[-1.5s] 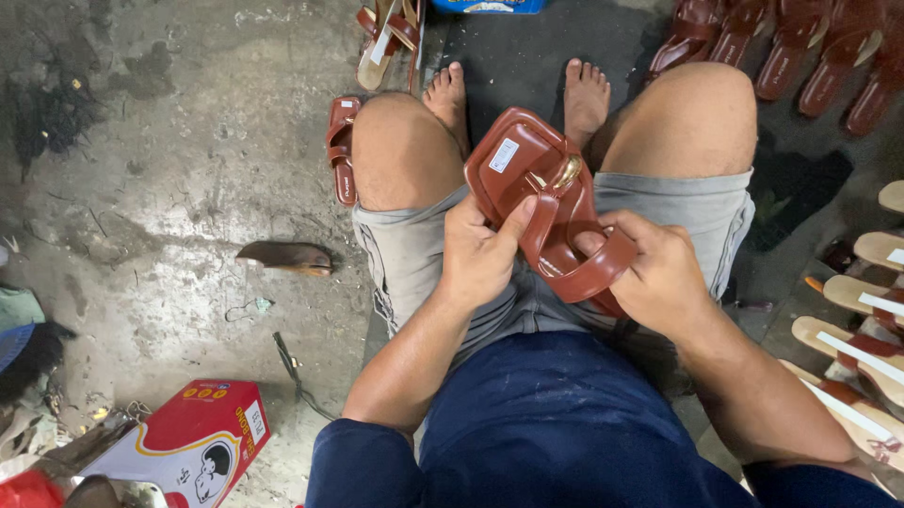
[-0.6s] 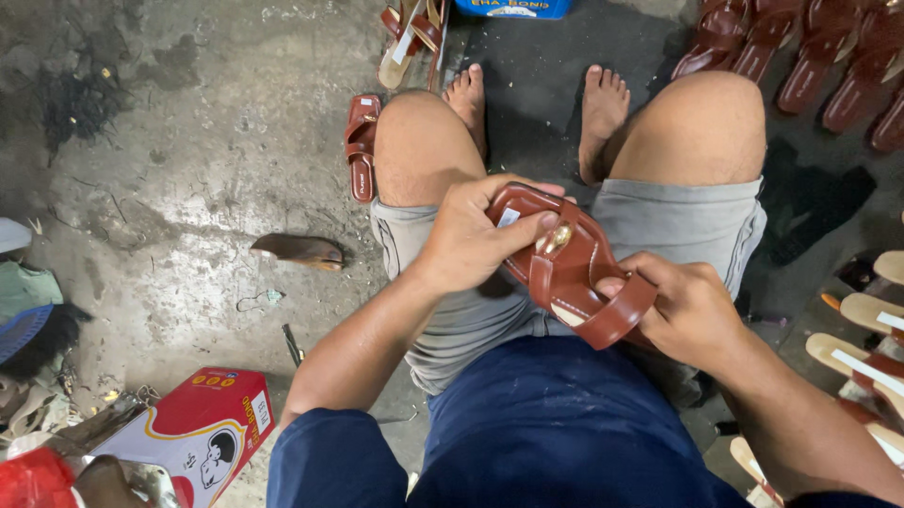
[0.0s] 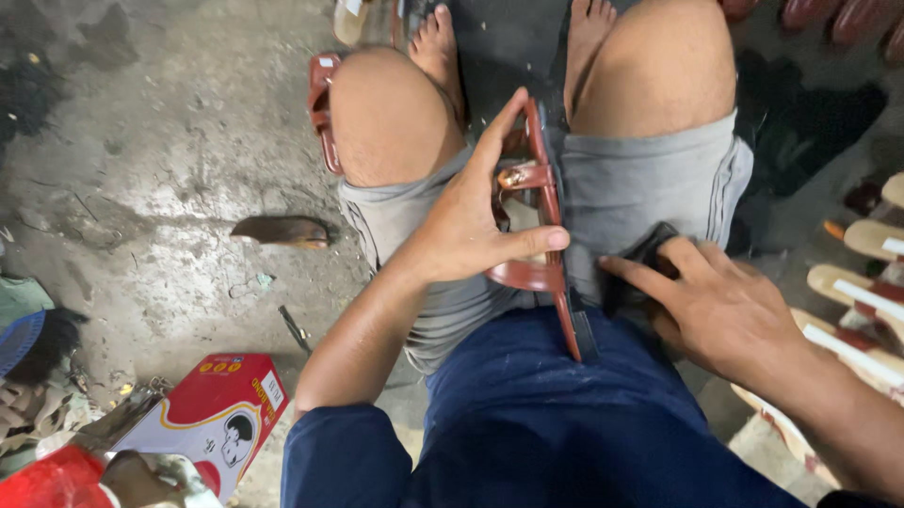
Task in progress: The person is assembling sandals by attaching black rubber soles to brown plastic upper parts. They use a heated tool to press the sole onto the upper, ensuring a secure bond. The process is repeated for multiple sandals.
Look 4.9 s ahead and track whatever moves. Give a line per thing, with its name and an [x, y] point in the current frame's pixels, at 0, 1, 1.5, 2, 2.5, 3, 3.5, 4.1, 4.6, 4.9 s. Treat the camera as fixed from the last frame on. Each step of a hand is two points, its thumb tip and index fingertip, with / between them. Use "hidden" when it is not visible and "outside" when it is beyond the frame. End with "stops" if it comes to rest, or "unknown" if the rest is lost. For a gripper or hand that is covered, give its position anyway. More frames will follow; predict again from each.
brown sandal with black sole: [548, 226] [577, 224] [559, 237] [563, 248] [572, 263] [590, 264] [601, 245] [594, 247] [575, 231] [562, 279]
black-handled hammer: [647, 257] [673, 296] [667, 293] [693, 280] [718, 267] [739, 261] [781, 255] [781, 272] [756, 290] [685, 314]
left hand: [568, 244]/[518, 88] [580, 305]/[555, 151] [571, 307]/[523, 150] [571, 269]/[545, 132] [580, 283]/[566, 161] [579, 269]/[578, 160] [598, 248]/[597, 171] [607, 268]/[611, 236] [597, 295]/[597, 158] [573, 339]/[596, 227]
right hand: [657, 317]/[606, 260] [609, 323]/[600, 303] [601, 314]/[593, 294] [613, 288]/[611, 264] [633, 291]/[625, 267] [652, 274]/[651, 246] [670, 273]/[668, 246] [668, 292]/[664, 273] [663, 307]/[659, 284] [625, 333]/[620, 322]

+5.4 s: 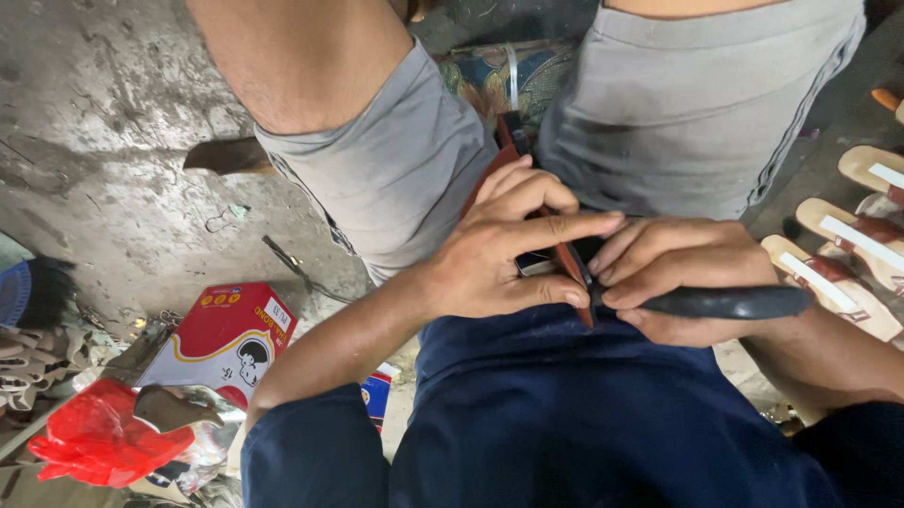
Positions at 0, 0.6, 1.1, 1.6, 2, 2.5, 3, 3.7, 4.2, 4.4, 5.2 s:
brown sandal with black sole: [554, 243] [542, 216] [561, 172] [579, 164] [577, 158] [595, 191] [618, 210] [583, 146] [572, 147] [556, 126] [560, 11]
black-handled hammer: [703, 302] [718, 256] [698, 287] [719, 255] [744, 256] [760, 226] [794, 254] [734, 238] [721, 284] [725, 275] [652, 209]
left hand: [577, 310]/[613, 222] [595, 319]/[627, 201] [591, 191]/[515, 26] [603, 249]/[583, 38] [624, 267]/[601, 44] [610, 218]/[575, 15] [628, 253]/[645, 85] [612, 250]/[599, 80] [621, 262]/[585, 80] [611, 230]/[555, 37] [609, 75]/outside
right hand: [619, 309]/[622, 298] [633, 298]/[611, 273] [636, 267]/[658, 219] [664, 264]/[664, 239] [668, 270]/[664, 242] [699, 249]/[697, 217] [720, 296]/[708, 265] [686, 254]/[675, 232] [670, 277]/[677, 263] [676, 247]/[689, 209] [687, 174]/[673, 127]

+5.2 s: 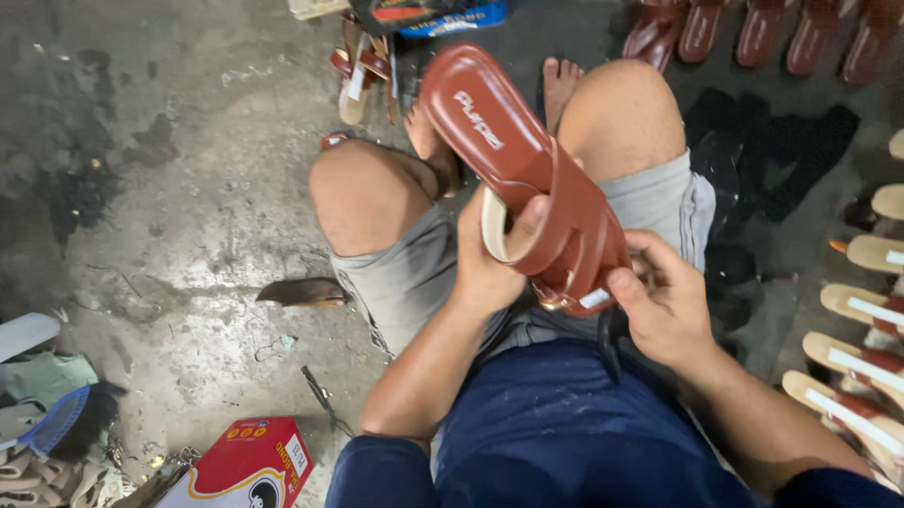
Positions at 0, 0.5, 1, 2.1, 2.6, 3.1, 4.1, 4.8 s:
brown sandal with black sole: [530, 183] [546, 196] [520, 242] [705, 72] [697, 25] stops
left hand: [541, 209]/[542, 171] [553, 275]/[538, 162] [501, 170]/[475, 106] [696, 147]/[702, 133] [651, 272]/[613, 238] [525, 191]/[534, 120] outside outside
right hand: [617, 274]/[606, 246] [616, 273]/[596, 264] [610, 275]/[582, 272] [721, 85]/[728, 79] [714, 65]/[717, 59] outside outside outside

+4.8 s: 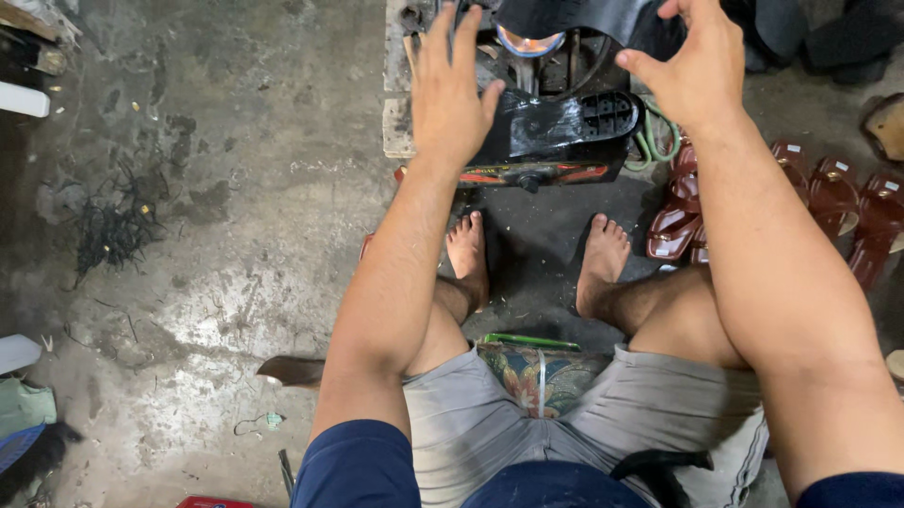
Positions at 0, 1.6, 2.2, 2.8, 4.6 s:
black rubber sole: [582, 17] [588, 342] [590, 356] stops
brown sandal upper with tan underside: [366, 246] [366, 246] [357, 276] [483, 119] hidden
left hand: [500, 90]/[475, 12] [310, 210]/[303, 206] [350, 267]/[345, 268] [513, 212]/[504, 195] [610, 226]/[591, 169]
right hand: [625, 63]/[672, 18] [648, 355]/[646, 312] [754, 281]/[782, 270] [522, 226]/[503, 181] unknown

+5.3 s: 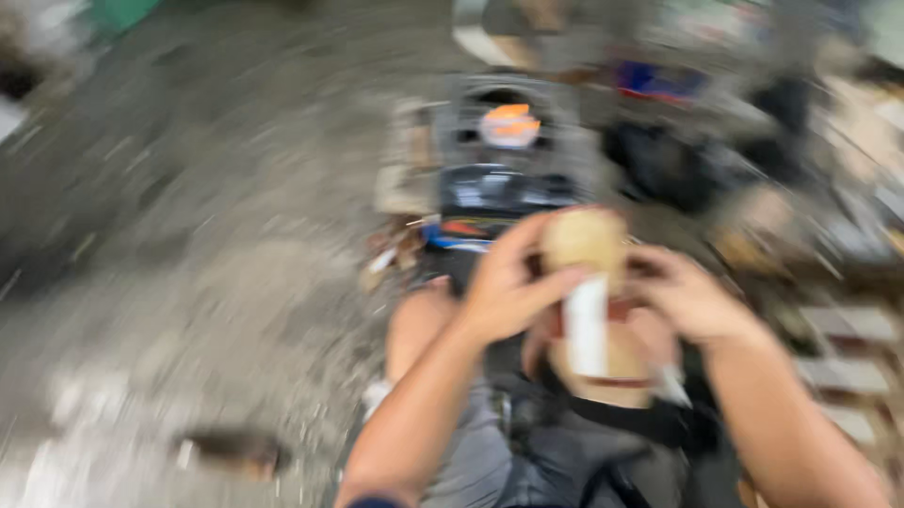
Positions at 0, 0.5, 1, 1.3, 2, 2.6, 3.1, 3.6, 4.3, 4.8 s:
black rubber sole: [621, 412] [635, 368] [634, 461] outside [604, 466] [596, 466] [582, 464] [615, 424] [631, 441] [627, 432]
brown sandal upper with tan underside: [593, 303] [533, 387] [562, 413] [578, 436] [554, 444] [546, 431] [540, 430] [595, 397] [613, 388] [603, 387]
left hand: [570, 280]/[560, 219] [523, 337]/[508, 278] [561, 385]/[547, 329] [567, 401]/[585, 370] [561, 412]/[584, 382] [587, 446]/[581, 393] [592, 444]/[578, 393] [526, 409]/[500, 364] [630, 443]/[608, 404] [615, 423]/[586, 387]
right hand: [630, 292]/[613, 267] [672, 383]/[683, 380] [765, 488]/[782, 469] outside/[653, 467] [612, 467]/[615, 424] [605, 479]/[609, 431] [590, 473]/[593, 429] [672, 443]/[682, 433] [654, 412]/[679, 398] [665, 396]/[669, 393]

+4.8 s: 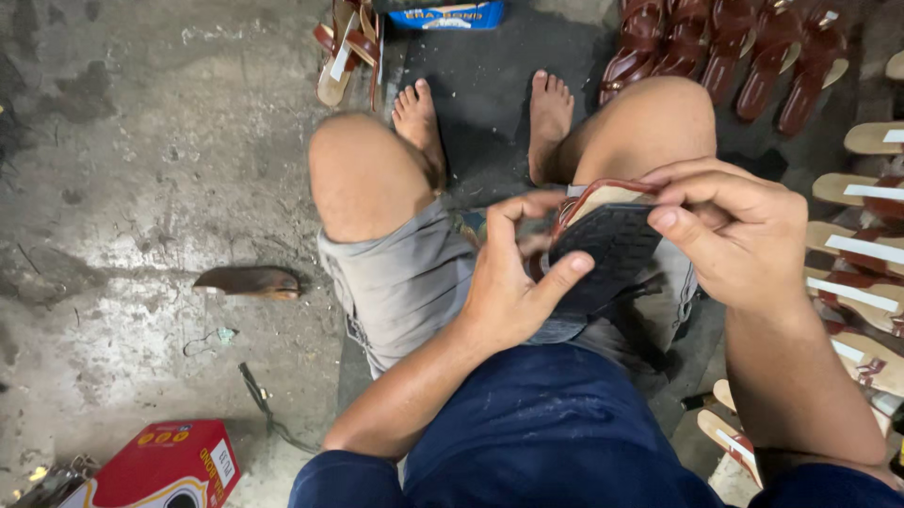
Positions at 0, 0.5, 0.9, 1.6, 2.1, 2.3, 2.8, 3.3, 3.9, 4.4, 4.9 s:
black rubber sole: [600, 265] [561, 254] [564, 261] [540, 218] [544, 236] [543, 232] [568, 229] [597, 227] [622, 204] [775, 296] [567, 274]
brown sandal upper with tan underside: [586, 205] [546, 179] [551, 184] [545, 262] [451, 260] [453, 253] [463, 232] [626, 242] [646, 222] [758, 314] [552, 308]
left hand: [587, 256]/[554, 217] [520, 220]/[519, 213] [531, 215]/[527, 163] [415, 189]/[418, 158] [598, 271]/[600, 228] [589, 261]/[599, 233] [608, 249]/[599, 236] [599, 242]/[586, 227] [634, 230]/[638, 207] [726, 351]/[710, 274] [548, 323]/[511, 261]
right hand: [657, 207]/[664, 201] [612, 223]/[616, 206] [603, 227]/[614, 186] [635, 252]/[638, 226] [605, 265]/[629, 231] [604, 257]/[624, 225] [637, 265]/[645, 230] [662, 244]/[656, 219] [735, 210]/[722, 185] [773, 319]/[786, 252] [571, 337]/[532, 254]

